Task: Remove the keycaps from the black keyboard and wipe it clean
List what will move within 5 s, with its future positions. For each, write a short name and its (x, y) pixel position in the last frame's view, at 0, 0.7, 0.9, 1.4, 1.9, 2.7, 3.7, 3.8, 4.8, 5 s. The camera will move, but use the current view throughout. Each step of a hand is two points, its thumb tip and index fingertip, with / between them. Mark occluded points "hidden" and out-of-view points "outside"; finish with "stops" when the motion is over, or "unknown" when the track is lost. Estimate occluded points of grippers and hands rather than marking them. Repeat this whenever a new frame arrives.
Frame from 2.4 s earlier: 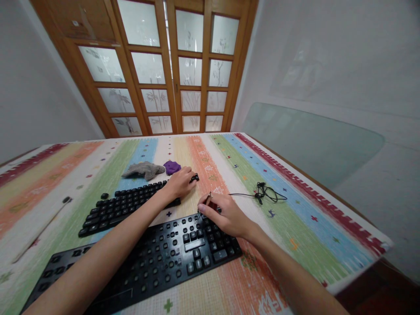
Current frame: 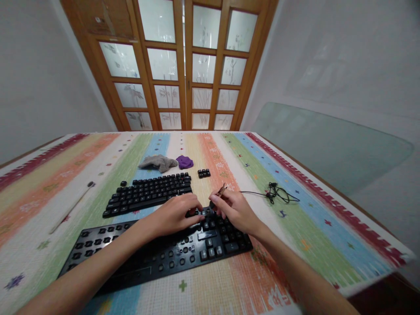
wire keycap puller: (219, 193) (221, 192) (221, 192) (220, 200) (214, 221) (213, 201) (220, 194) (220, 194) stops
black keycap: (203, 214) (201, 178) stops
black keycap: (205, 226) (205, 226) (205, 226) (205, 226) (205, 226) (205, 226) (210, 215) (209, 214) (207, 179) (208, 178)
left hand: (202, 217)/(200, 216) (201, 180)/(199, 183) (201, 180)/(198, 184) (199, 195)/(198, 194) (193, 213)/(195, 215) (193, 214)/(197, 214) (195, 217)/(200, 213) (198, 219)/(201, 212) (207, 181)/(206, 181) (207, 180)/(206, 180)
right hand: (211, 197)/(212, 205) (214, 196)/(213, 202) (214, 198)/(214, 206) (211, 208)/(213, 214) (201, 237)/(204, 233) (205, 208)/(207, 214) (214, 196)/(212, 204) (214, 197)/(212, 205) (216, 197)/(215, 206) (216, 199)/(216, 207)

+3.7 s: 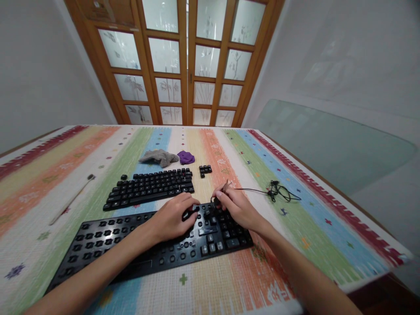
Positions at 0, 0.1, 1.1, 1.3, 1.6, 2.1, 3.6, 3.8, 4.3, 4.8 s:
wire keycap puller: (222, 191) (223, 191) (226, 190) (226, 190) (224, 192) (223, 193) (231, 196) (233, 194) (223, 203) (221, 202)
black keycap: (211, 211) (211, 211) (209, 175) stops
left hand: (196, 213)/(201, 209) (199, 215)/(202, 208) (209, 177)/(207, 177) (209, 176)/(207, 176) (207, 176)/(206, 176) (207, 176)/(206, 175) (197, 207)/(196, 209) stops
right hand: (216, 192)/(214, 201) (216, 193)/(214, 201) (218, 194)/(217, 202) (218, 195)/(218, 204) (217, 196)/(218, 206) (216, 197)/(218, 206) (220, 202)/(228, 215) (221, 201)/(225, 210) (213, 212)/(219, 219) (211, 212)/(218, 219)

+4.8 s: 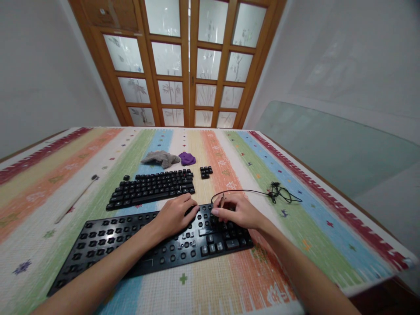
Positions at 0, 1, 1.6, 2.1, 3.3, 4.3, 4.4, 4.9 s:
wire keycap puller: (221, 203) (225, 195) (220, 201) (219, 196) (214, 207) (226, 188) (225, 189) (224, 192)
black keycap: (213, 220) (213, 220) (213, 220) (213, 220) hidden (216, 211) (213, 210) (210, 208)
left hand: (198, 207)/(196, 211) (198, 207)/(196, 210) (198, 208)/(197, 210) (198, 208)/(197, 210) (198, 208)/(196, 211) (199, 208)/(200, 207) (203, 210)/(204, 206) (206, 212)/(205, 210)
right hand: (211, 212)/(218, 219) (215, 200)/(224, 215) (210, 213)/(214, 213) (211, 207)/(214, 209) (207, 219)/(210, 220) (216, 195)/(219, 198) (216, 197)/(218, 199) (216, 201)/(216, 203)

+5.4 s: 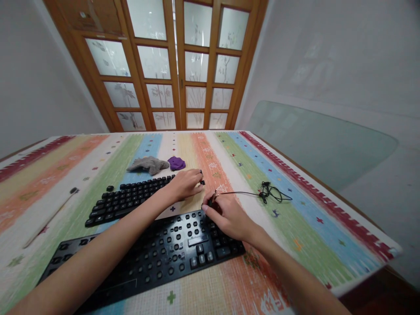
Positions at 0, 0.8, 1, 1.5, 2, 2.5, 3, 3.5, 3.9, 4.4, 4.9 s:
wire keycap puller: (212, 199) (206, 207) (206, 207) (206, 208) (206, 208) (206, 207) (214, 201) (210, 216) (212, 222) (222, 231) (226, 234)
left hand: (201, 186)/(199, 184) (201, 181)/(200, 180) (200, 181)/(199, 180) (202, 181)/(199, 180) (202, 181)/(200, 181) (201, 181)/(200, 181) (191, 177)/(191, 176) (182, 231)/(185, 230) (189, 263)/(191, 253) (193, 271)/(192, 254) (192, 271)/(192, 253)
right hand: (205, 208)/(204, 209) (200, 217)/(199, 217) (200, 217)/(198, 217) (200, 218)/(198, 218) (200, 217)/(198, 218) (200, 217)/(198, 218) (204, 211)/(204, 212) (197, 232)/(199, 233) (201, 237)/(205, 237) (210, 242)/(213, 242) (215, 242)/(218, 241)

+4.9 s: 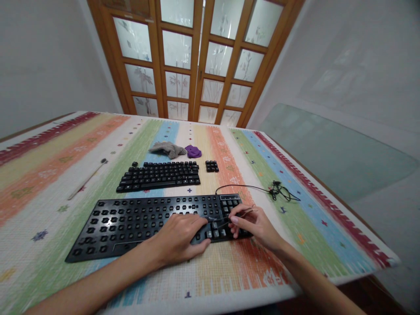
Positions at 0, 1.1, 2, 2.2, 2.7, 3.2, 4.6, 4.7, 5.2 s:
wire keycap puller: (241, 215) (218, 206) (228, 194) (229, 196) (232, 198) (236, 200) (234, 212) (234, 213) (228, 219)
black keycap: (215, 225) (215, 225) (216, 218) (217, 216) (212, 185) (211, 175) stops
left hand: (206, 241)/(207, 228) (206, 240)/(203, 231) (211, 227)/(211, 217) (213, 225)/(213, 221) (210, 188)/(208, 186) (209, 176)/(207, 175) (207, 193)/(205, 192) (204, 203)/(203, 202) (193, 231)/(197, 226)
right hand: (232, 219)/(232, 220) (210, 216)/(210, 216) (218, 202)/(219, 207) (221, 203)/(219, 208) (224, 206)/(222, 209) (226, 207)/(225, 212) (226, 220)/(224, 222) (224, 225)/(221, 227) (214, 233)/(215, 235)

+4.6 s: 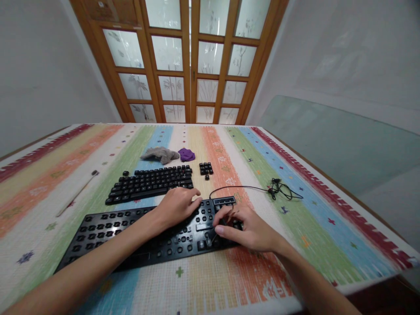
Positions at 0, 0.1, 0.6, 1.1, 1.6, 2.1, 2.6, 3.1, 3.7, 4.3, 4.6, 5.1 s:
wire keycap puller: (225, 220) (225, 221) (219, 227) (206, 223) (212, 212) (220, 213) (227, 207) (233, 207) (229, 222) (226, 234) (231, 229) (231, 237)
black keycap: (201, 245) (201, 245) (201, 245) (201, 245) (200, 242) (202, 233) (201, 188) (201, 182) stops
left hand: (199, 199)/(198, 197) (195, 210)/(196, 209) (184, 242)/(189, 235) (184, 244)/(188, 236) (184, 245)/(189, 235) (199, 239)/(198, 236) (200, 193)/(199, 189) (201, 185)/(198, 185) (200, 189)/(198, 185) (193, 236)/(195, 232) (193, 237)/(194, 235) (198, 247)/(202, 239)
right hand: (215, 230)/(215, 231) (213, 235)/(212, 237) (204, 244)/(206, 245) (196, 238)/(198, 238) (201, 222)/(203, 226) (208, 222)/(210, 231) (216, 215)/(217, 223) (220, 217)/(219, 222) (218, 237)/(217, 237) (209, 250)/(210, 248) (217, 245)/(216, 246) (217, 251)/(216, 251)

